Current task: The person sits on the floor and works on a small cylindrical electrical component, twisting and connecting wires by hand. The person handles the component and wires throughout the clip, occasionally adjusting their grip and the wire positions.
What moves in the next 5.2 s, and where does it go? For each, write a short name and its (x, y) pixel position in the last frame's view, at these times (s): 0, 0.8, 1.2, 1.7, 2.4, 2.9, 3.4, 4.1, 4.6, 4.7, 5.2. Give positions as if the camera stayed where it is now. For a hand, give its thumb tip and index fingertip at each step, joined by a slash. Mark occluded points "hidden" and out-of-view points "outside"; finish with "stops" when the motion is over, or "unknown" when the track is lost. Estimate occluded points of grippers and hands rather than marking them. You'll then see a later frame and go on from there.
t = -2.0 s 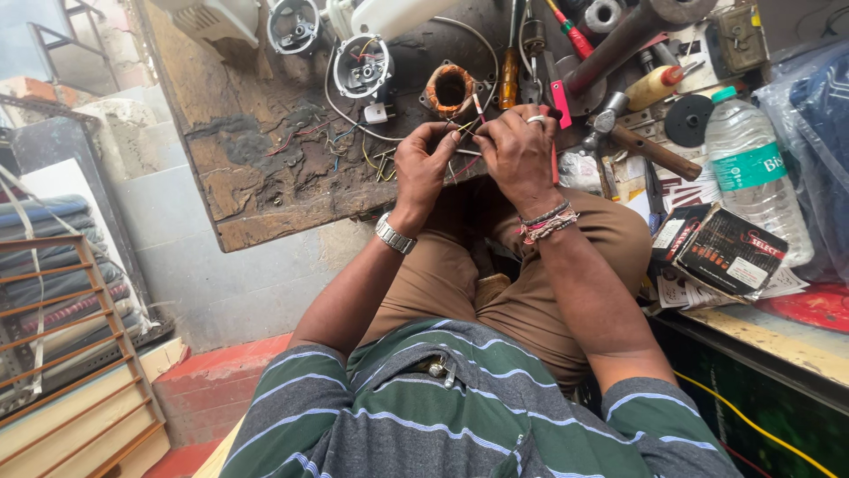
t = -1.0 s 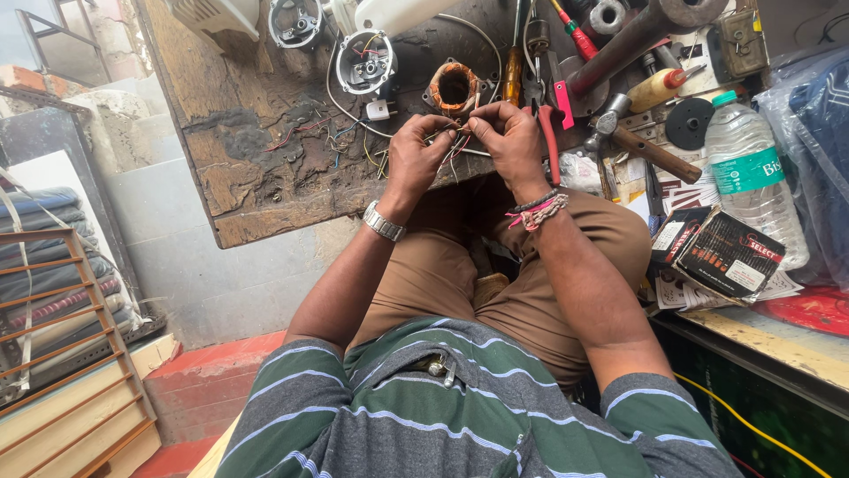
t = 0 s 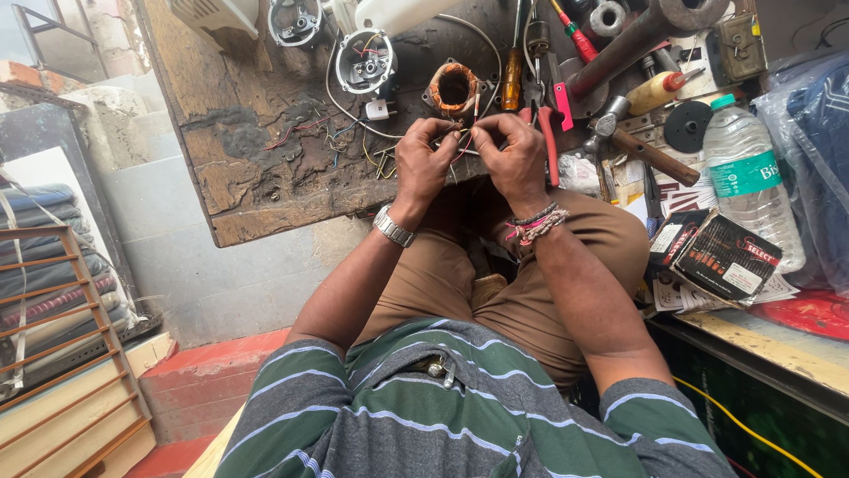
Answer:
right hand: (477, 128)/(481, 129) (470, 121)/(465, 140) (466, 142)/(472, 130) (473, 150)/(480, 130) (465, 135)/(465, 133) (469, 135)/(473, 136) (465, 138)/(470, 137) (465, 135)/(461, 152) (469, 145)/(473, 140) (467, 138)/(462, 144) (470, 145)/(477, 141)

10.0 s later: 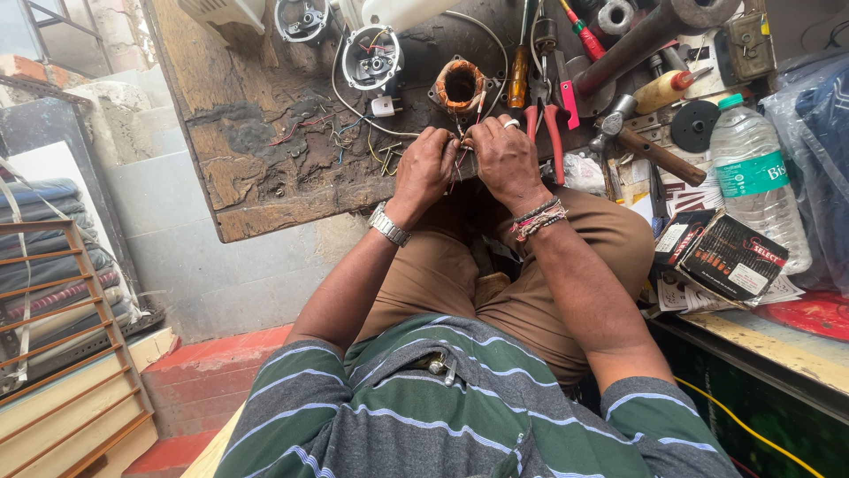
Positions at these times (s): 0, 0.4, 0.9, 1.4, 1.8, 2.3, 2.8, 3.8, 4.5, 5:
left hand: (457, 143)/(448, 144) (458, 142)/(448, 145) (458, 141)/(450, 142) (438, 146)/(445, 147) (422, 135)/(433, 133) (416, 146)/(430, 142) (463, 194)/(463, 184) (476, 200)/(473, 195) (472, 193)/(470, 190) (454, 123)/(463, 133)
right hand: (469, 140)/(474, 135) (470, 138)/(474, 136) (471, 141)/(472, 134) (474, 140)/(485, 131) (458, 196)/(457, 185) (452, 195)/(450, 197) (459, 174)/(451, 175) (473, 137)/(467, 142) (470, 154)/(476, 154) (479, 144)/(478, 143)

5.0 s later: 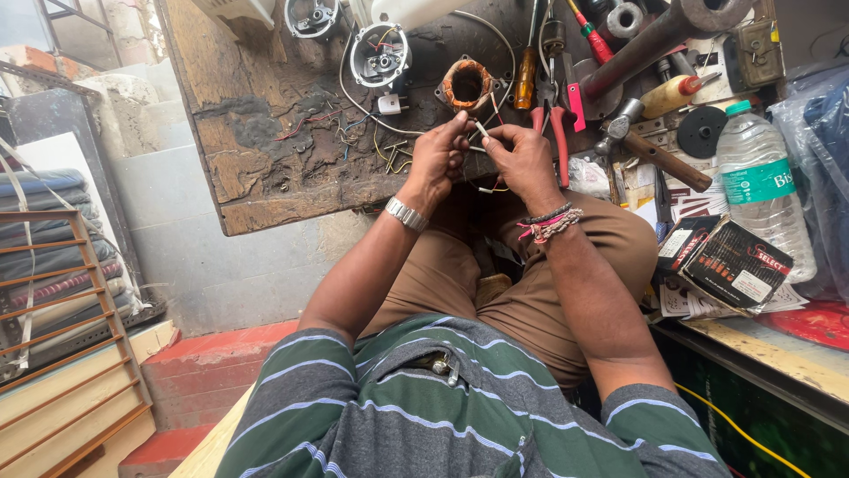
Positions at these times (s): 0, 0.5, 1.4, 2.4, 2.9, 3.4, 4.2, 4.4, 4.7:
right hand: (486, 139)/(485, 138) (487, 136)/(492, 131) (489, 136)/(491, 131) (484, 135)/(488, 130) (491, 137)/(496, 135) (499, 141)/(503, 138) (491, 134)/(494, 132) stops

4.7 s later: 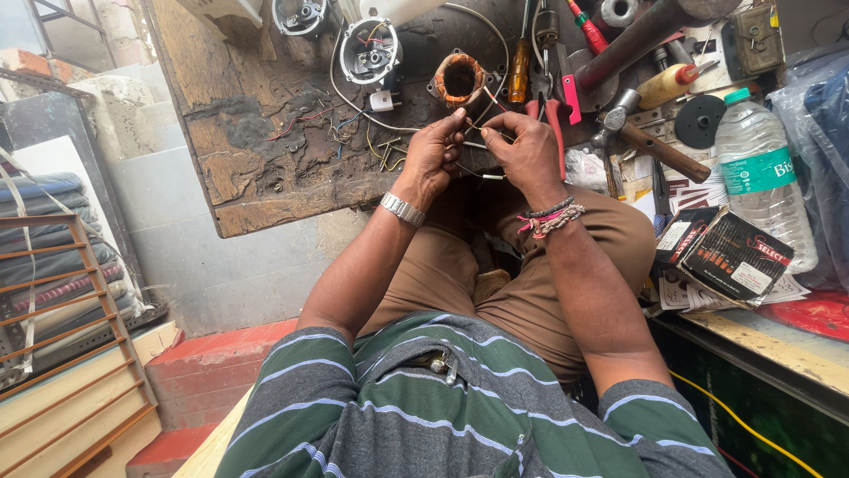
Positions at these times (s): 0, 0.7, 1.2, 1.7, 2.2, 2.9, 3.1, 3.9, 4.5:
left hand: (458, 111)/(462, 122) (460, 111)/(464, 123) (460, 112)/(464, 124) (459, 112)/(461, 124) (459, 112)/(462, 124) (464, 112)/(465, 126) (463, 112)/(468, 124) (469, 115)/(469, 128) (475, 119)/(477, 134)

